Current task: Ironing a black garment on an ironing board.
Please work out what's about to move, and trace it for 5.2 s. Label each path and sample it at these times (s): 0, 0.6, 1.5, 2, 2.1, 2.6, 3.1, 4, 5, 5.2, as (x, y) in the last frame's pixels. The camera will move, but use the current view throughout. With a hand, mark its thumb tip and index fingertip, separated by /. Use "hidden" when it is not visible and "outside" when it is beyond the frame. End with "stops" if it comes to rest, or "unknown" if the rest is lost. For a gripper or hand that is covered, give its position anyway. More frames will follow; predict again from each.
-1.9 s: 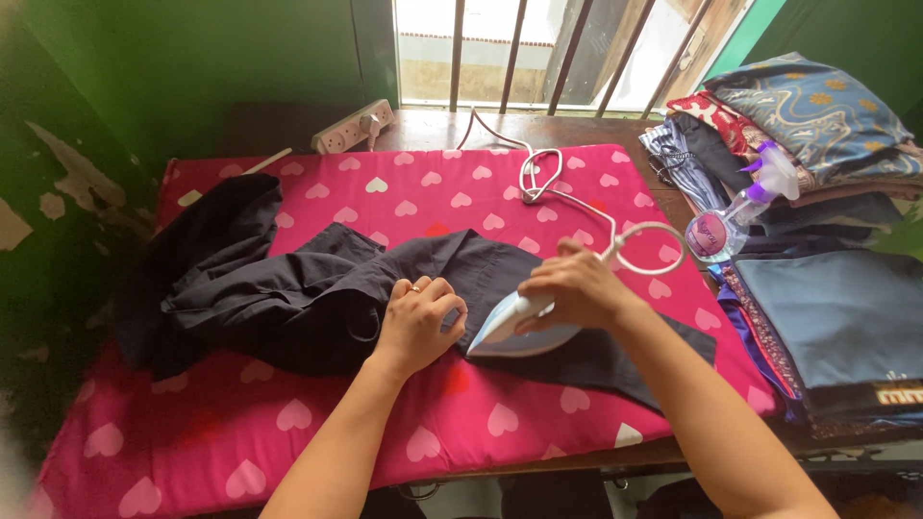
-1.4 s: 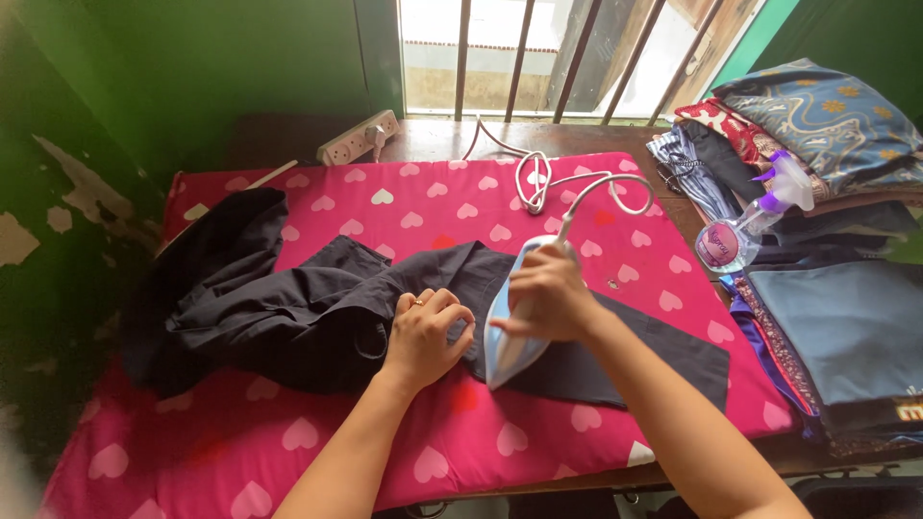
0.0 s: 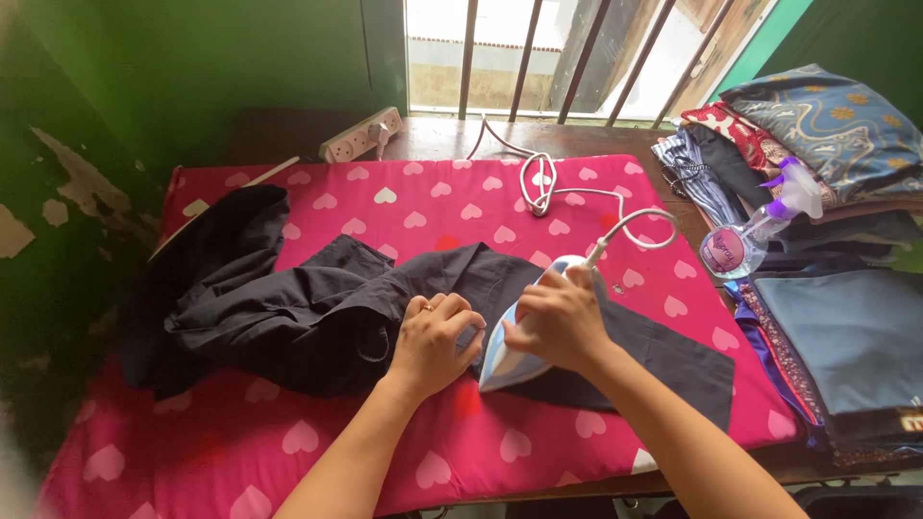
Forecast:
blue and white iron: (531, 334) (584, 358) (713, 377) (738, 395) (740, 397) (742, 373) (710, 330) (675, 217) (691, 240) (691, 240)
black shirt: (353, 317) (353, 317) (372, 310) (375, 310) (377, 309) (377, 308) (370, 303) (374, 314) (315, 347) (339, 307)
left hand: (480, 334)/(477, 328) (480, 337)/(481, 331) (568, 367)/(546, 305) (568, 368)/(548, 306) (568, 368)/(547, 306) (560, 359)/(550, 303) (510, 275)/(506, 248) (484, 371)/(485, 362) (170, 454)/(163, 430) (157, 383)/(158, 345)
right hand: (506, 326)/(529, 322) (537, 343)/(561, 338) (635, 340)/(669, 344) (681, 390)/(706, 384) (686, 394)/(716, 391) (694, 370)/(716, 368) (658, 298)/(674, 306) (723, 194)/(683, 196) (418, 296)/(426, 284) (515, 214)/(511, 214)

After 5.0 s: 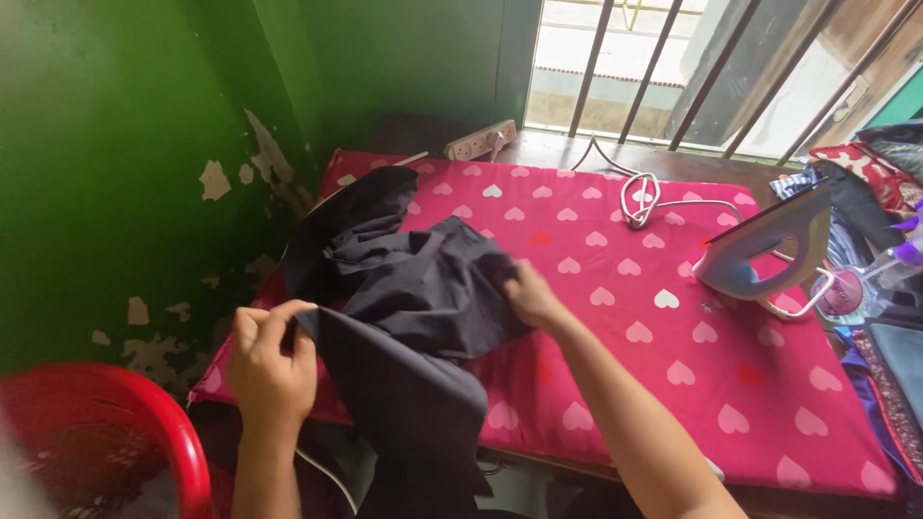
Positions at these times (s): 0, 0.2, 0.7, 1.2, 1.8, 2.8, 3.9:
black shirt: (411, 296) (437, 266) (563, 204) (555, 311) (517, 296) (538, 340) (515, 258)
left hand: (306, 328)/(306, 308) (306, 280)/(314, 251) (394, 179)/(394, 188) (361, 355)/(392, 335) (388, 211)/(381, 201) (525, 257)/(504, 242) (379, 321)/(355, 337)
right hand: (503, 280)/(511, 273) (608, 220)/(604, 220) (780, 260)/(798, 242) (783, 397)/(781, 396) (694, 337)/(721, 283) (672, 331)/(701, 304) (674, 384)/(675, 344)

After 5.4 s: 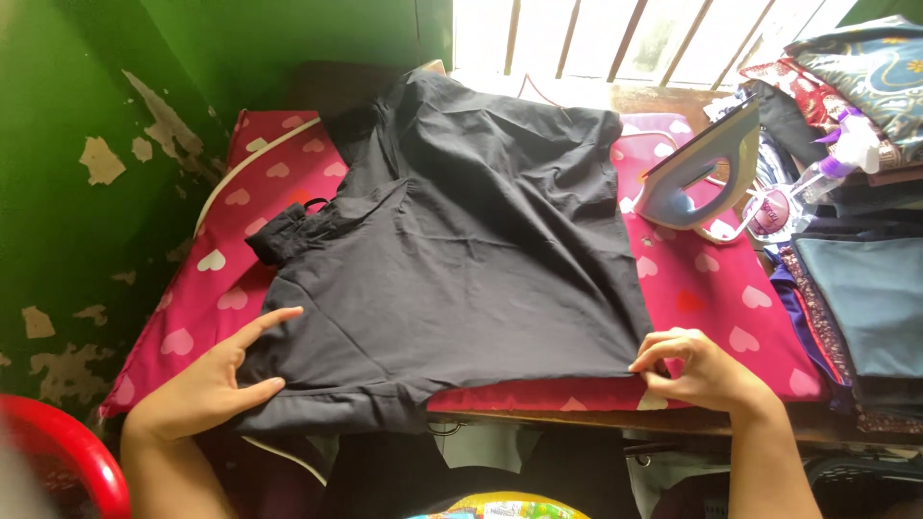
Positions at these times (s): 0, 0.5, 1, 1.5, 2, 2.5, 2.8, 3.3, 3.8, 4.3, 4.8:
blue and white iron: (704, 173) (704, 173) (704, 173) (704, 173) (704, 173) (708, 176) (670, 165) (493, 315) (518, 281) (616, 251) (616, 341)
black shirt: (461, 259) (472, 254) (442, 245) (450, 238) (479, 249) (484, 252) (468, 257) (455, 253) (444, 253) (471, 251) (470, 246)
left hand: (284, 387)/(300, 315) (424, 243)/(424, 199) (596, 180)/(584, 183) (602, 170)/(599, 168) (580, 164)/(592, 155) (391, 257)/(392, 241) (316, 290)/(290, 265) (284, 293)/(276, 290) (294, 290)/(267, 270) (462, 269)/(451, 230) (459, 278)/(439, 232)
right hand: (646, 380)/(634, 373) (638, 316)/(659, 318) (616, 321)/(633, 328) (628, 322)/(641, 336) (643, 326)/(657, 347) (709, 190)/(744, 169) (669, 177)/(697, 156) (467, 319)/(505, 292) (489, 282)/(522, 254) (572, 243)/(619, 227) (588, 371)/(602, 326)

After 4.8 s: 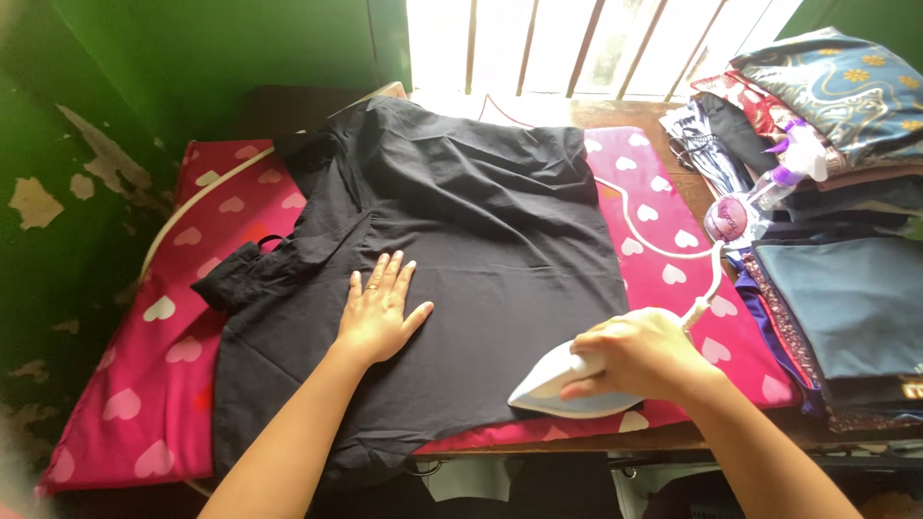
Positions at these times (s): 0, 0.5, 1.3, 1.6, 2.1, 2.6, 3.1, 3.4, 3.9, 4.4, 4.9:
blue and white iron: (591, 375) (585, 241) (525, 239) (502, 307) (471, 250) (522, 335) (558, 314) (590, 370) (595, 258) (586, 268) (541, 290)
black shirt: (440, 274) (445, 280) (430, 276) (430, 277) (434, 299) (427, 274) (425, 264) (424, 258) (432, 263) (434, 263) (434, 277)
left hand: (430, 308)/(408, 261) (431, 306)/(408, 262) (405, 284)/(377, 250) (381, 281)/(371, 252) (374, 277)/(371, 250) (371, 287)/(374, 246) (451, 296)/(442, 260) (470, 309)/(446, 261) (470, 310)/(445, 262) (472, 309)/(446, 261) (450, 305)/(434, 260)
right hand: (566, 403)/(577, 353) (545, 230)/(576, 212) (480, 226)/(524, 214) (469, 332)/(497, 296) (421, 234)/(466, 232) (475, 337)/(521, 312) (515, 313)/(552, 291) (549, 383)/(580, 350) (547, 244)/(588, 236) (541, 258)/(586, 251) (509, 294)/(538, 268)

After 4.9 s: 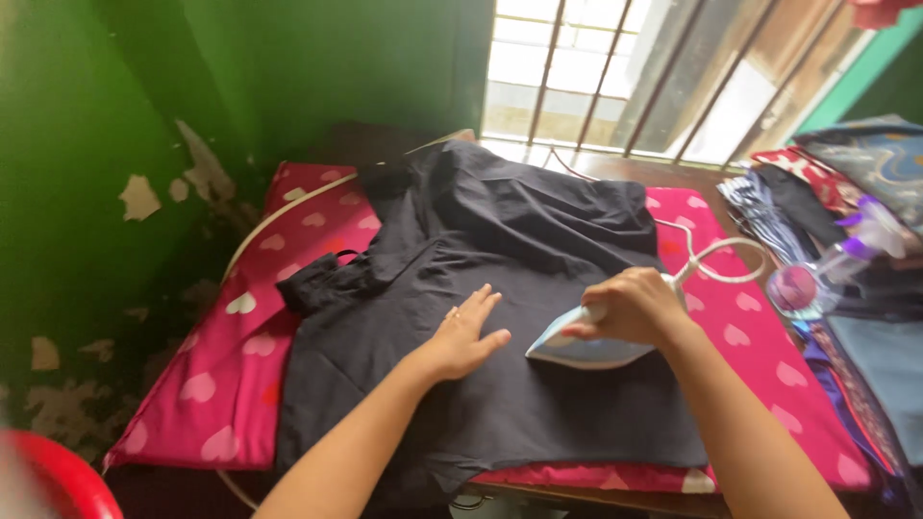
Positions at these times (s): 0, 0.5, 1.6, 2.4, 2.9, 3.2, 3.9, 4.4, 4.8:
blue and white iron: (598, 334) (497, 318) (370, 312) (379, 413) (391, 324) (378, 382) (394, 409) (474, 359) (495, 407)
black shirt: (490, 310) (480, 356) (487, 318) (472, 296) (496, 306) (471, 287) (481, 295) (504, 279) (484, 308)
left hand: (504, 339)/(491, 294) (307, 297)/(278, 296) (301, 292)/(294, 292) (297, 288)/(291, 286) (294, 289)/(288, 292) (294, 291)/(287, 295) (297, 287)/(290, 289) (361, 327)/(347, 295) (399, 352)/(381, 311)
right hand: (566, 334)/(596, 313) (451, 308)/(485, 285) (311, 309)/(364, 292) (325, 443)/(375, 396) (336, 318)/(388, 300) (332, 419)/(366, 369) (339, 442)/(387, 398) (421, 352)/(464, 327) (439, 430)/(487, 395)

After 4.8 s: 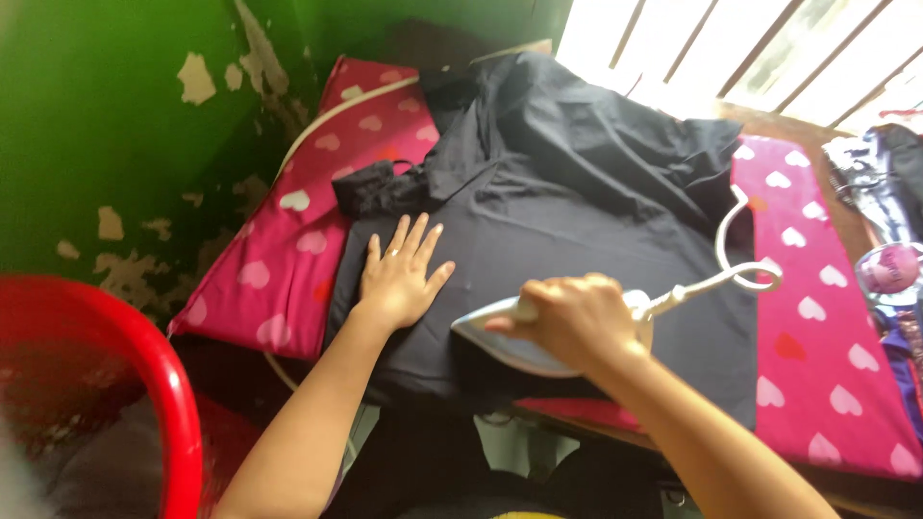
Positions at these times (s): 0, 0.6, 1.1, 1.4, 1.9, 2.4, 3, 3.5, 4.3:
blue and white iron: (545, 332) (497, 353) (623, 349) (682, 344) (775, 370) (696, 295) (626, 277) (552, 233) (498, 206)
black shirt: (541, 238) (552, 254) (538, 240) (543, 241) (553, 244) (556, 237) (557, 227) (562, 277) (590, 243)
left hand: (449, 267)/(434, 225) (439, 263)/(436, 227) (471, 278)/(469, 242) (539, 326)/(529, 274) (540, 327)/(530, 274) (524, 319)/(525, 281) (527, 316)/(530, 297) (534, 329)/(537, 323) (540, 338)/(541, 335)
right hand: (487, 344)/(538, 320) (437, 373)/(487, 350) (580, 355)/(609, 325) (641, 343)/(679, 325) (715, 364)/(763, 343) (644, 265)/(696, 264) (563, 270)/(615, 264) (492, 229)/(531, 210) (436, 185)/(481, 178)

